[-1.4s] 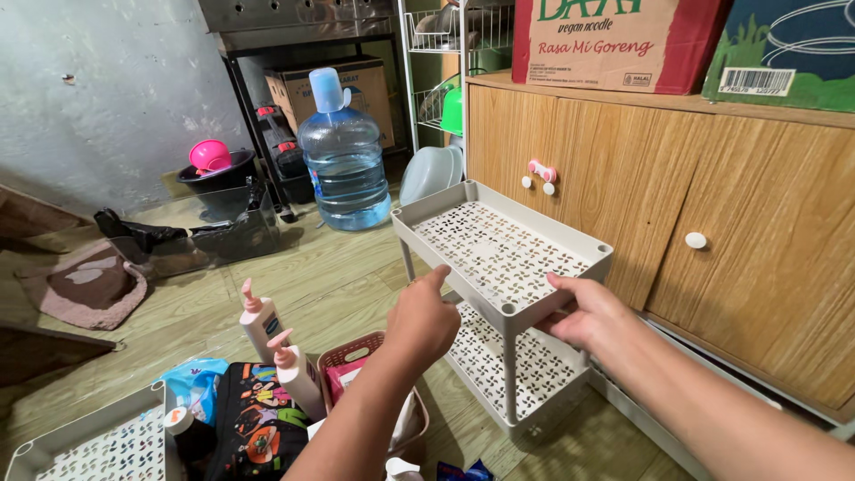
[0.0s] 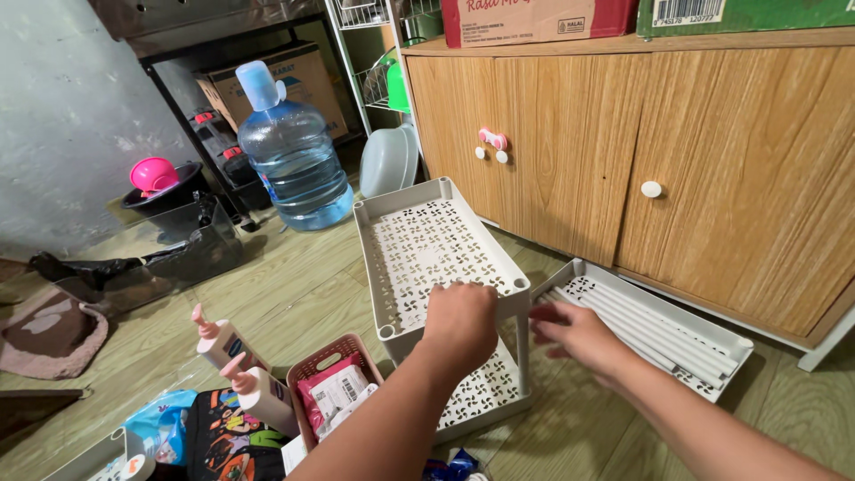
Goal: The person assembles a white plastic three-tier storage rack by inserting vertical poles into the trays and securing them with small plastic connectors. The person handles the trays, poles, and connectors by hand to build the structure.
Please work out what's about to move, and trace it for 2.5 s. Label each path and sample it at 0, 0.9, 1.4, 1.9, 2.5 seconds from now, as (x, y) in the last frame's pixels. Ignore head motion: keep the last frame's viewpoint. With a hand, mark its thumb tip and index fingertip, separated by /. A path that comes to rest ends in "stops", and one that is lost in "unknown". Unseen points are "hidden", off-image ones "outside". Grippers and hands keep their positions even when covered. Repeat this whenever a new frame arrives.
left hand: (475, 321)/(483, 317) (402, 261)/(408, 241) (401, 241)/(400, 216) (409, 247)/(394, 216) (417, 248)/(413, 182)
right hand: (539, 322)/(529, 316) (466, 252)/(451, 263) (461, 224)/(455, 246) (453, 222)/(445, 246) (464, 212)/(450, 233)

